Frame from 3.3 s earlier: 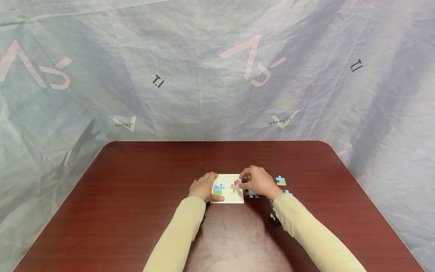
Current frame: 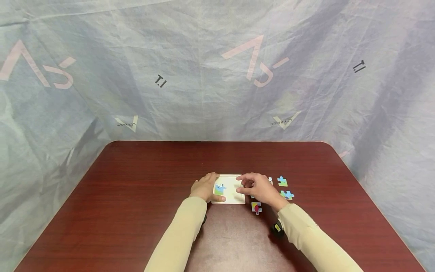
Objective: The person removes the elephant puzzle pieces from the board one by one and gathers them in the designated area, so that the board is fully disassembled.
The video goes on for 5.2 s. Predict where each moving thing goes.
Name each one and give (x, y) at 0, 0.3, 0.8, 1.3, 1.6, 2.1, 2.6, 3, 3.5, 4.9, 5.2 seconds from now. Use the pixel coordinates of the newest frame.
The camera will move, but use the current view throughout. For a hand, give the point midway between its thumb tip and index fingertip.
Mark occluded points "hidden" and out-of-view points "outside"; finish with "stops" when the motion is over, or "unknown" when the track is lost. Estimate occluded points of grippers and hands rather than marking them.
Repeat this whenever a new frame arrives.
right hand: (239, 186) (235, 186) (228, 188) (224, 189) (225, 189) (224, 189) (225, 189) (225, 187) stops

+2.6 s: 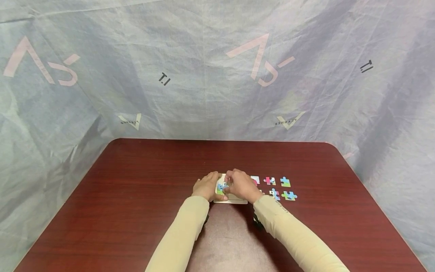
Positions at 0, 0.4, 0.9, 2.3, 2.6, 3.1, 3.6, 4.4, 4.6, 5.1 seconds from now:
light blue puzzle piece: (222, 187) (222, 187) (222, 187) (222, 185) (222, 185) (227, 184) (227, 184) (231, 181) (235, 181) (250, 181)
right hand: (227, 188) (227, 186) (226, 189) (226, 186) (225, 186) (231, 186) (230, 186) (235, 183) (239, 183) (254, 183)

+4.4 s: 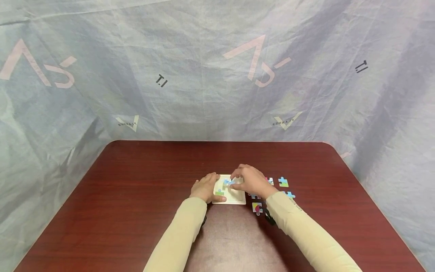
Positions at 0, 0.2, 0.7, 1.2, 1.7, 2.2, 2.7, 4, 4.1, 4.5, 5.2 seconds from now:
light blue puzzle piece: (229, 182) (233, 182) (248, 181) (263, 189) (274, 203) (277, 212) stops
right hand: (233, 184) (237, 184) (252, 183) (267, 190) (278, 205) (280, 213) (280, 213) (260, 188) (256, 188) (242, 190) (227, 195)

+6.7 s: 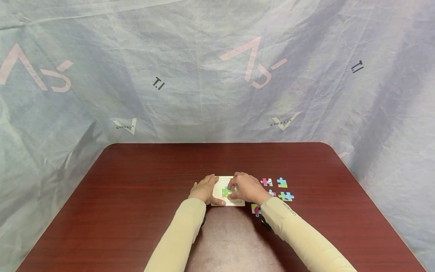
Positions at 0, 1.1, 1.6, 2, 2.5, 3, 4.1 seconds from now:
green puzzle piece: (226, 192) (243, 189) (261, 190) (272, 194) (285, 202) (290, 210) (290, 211)
right hand: (231, 195) (248, 192) (266, 192) (278, 196) (290, 205) (294, 212) (294, 213)

